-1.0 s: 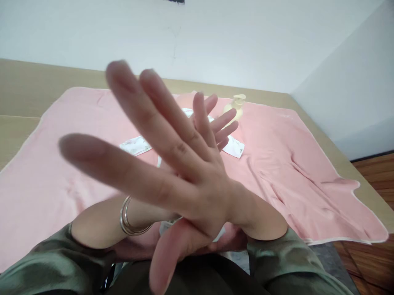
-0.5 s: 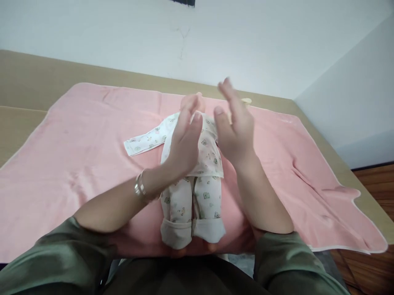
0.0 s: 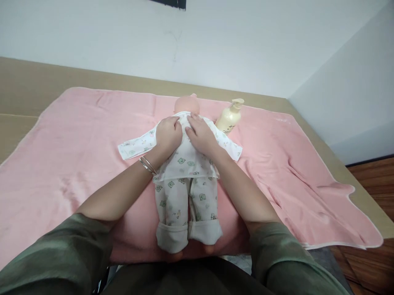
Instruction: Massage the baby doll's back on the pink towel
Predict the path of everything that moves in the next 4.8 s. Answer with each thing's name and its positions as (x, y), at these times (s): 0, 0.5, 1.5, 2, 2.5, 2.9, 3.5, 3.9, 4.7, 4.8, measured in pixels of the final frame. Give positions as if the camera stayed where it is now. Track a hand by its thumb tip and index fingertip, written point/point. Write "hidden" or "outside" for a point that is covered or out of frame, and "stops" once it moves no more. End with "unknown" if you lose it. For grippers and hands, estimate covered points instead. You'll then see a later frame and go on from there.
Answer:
left hand: (178, 123)/(183, 120) (175, 123)/(181, 119) (179, 120)/(182, 124) (179, 123)/(181, 126) (189, 132)/(190, 124) (181, 124)/(185, 117) (183, 125)/(183, 117) (182, 123)/(180, 117) (176, 120)/(180, 126) (178, 120)/(181, 126)
right hand: (187, 126)/(186, 115) (189, 126)/(192, 117) (182, 140)/(184, 123) (184, 134)/(191, 121) (191, 124)/(198, 114) (187, 137)/(183, 124) (189, 125)/(192, 114) (188, 129)/(191, 118) (183, 139)/(184, 124) (185, 136)/(184, 123)

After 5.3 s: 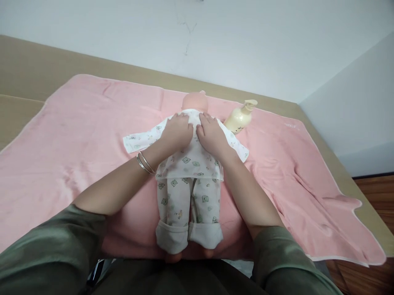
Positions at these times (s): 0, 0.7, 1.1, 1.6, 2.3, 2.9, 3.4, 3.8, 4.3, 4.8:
left hand: (188, 124)/(191, 127) (187, 120)/(188, 119) (189, 120)/(188, 119) (193, 129)/(190, 127) (189, 126)/(187, 128) (195, 131)/(196, 125) (186, 120)/(186, 124) (189, 120)/(188, 117) (187, 120)/(189, 118) (193, 132)/(195, 130)
right hand: (199, 124)/(199, 114) (198, 124)/(201, 114) (197, 125)/(202, 113) (200, 123)/(199, 116) (195, 125)/(201, 116) (197, 123)/(203, 111) (189, 136)/(191, 120) (195, 125)/(196, 113) (196, 126)/(197, 116) (199, 123)/(204, 115)

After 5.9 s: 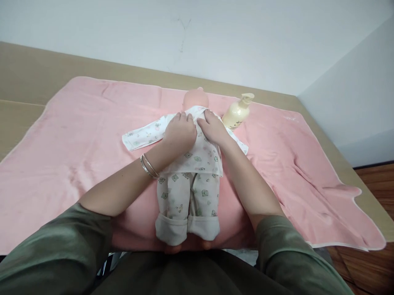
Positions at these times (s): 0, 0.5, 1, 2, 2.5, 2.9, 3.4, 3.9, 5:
left hand: (192, 124)/(190, 116) (188, 116)/(189, 111) (170, 91)/(172, 89) (173, 93)/(178, 88) (173, 91)/(178, 85) (174, 95)/(181, 88) (177, 97)/(185, 91) (184, 100)/(189, 96) (216, 89)/(217, 91)
right hand: (198, 118)/(198, 114) (196, 120)/(197, 109) (186, 127)/(184, 112) (195, 116)/(192, 101) (229, 91)/(236, 79) unknown

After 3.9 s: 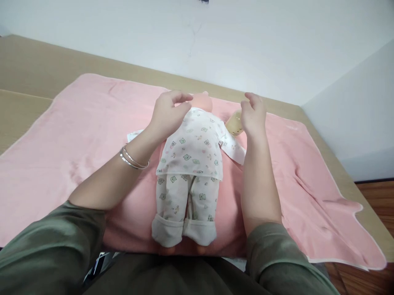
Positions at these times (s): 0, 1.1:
left hand: (191, 104)/(196, 101) (222, 96)/(223, 98)

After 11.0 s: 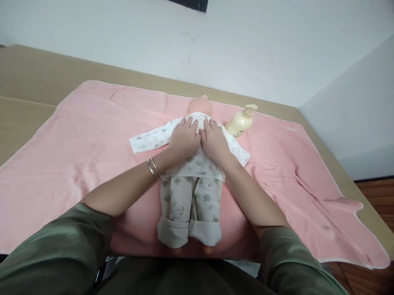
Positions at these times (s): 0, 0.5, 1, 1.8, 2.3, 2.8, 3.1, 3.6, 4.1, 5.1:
left hand: (196, 131)/(198, 121) (198, 137)/(201, 127) (196, 132)/(195, 126) (192, 123)/(191, 120) (194, 131)/(191, 132) (193, 129)/(193, 131) (193, 128)/(192, 132) (195, 127)/(194, 131) (191, 123)/(195, 127) (191, 124)/(192, 118)
right hand: (199, 131)/(203, 120) (205, 126)/(209, 117) (202, 132)/(200, 123) (199, 127)/(205, 118) (199, 128)/(204, 119) (199, 129)/(203, 118) (200, 131)/(206, 120) (205, 126)/(206, 116) (195, 138)/(196, 125) (199, 131)/(200, 119)

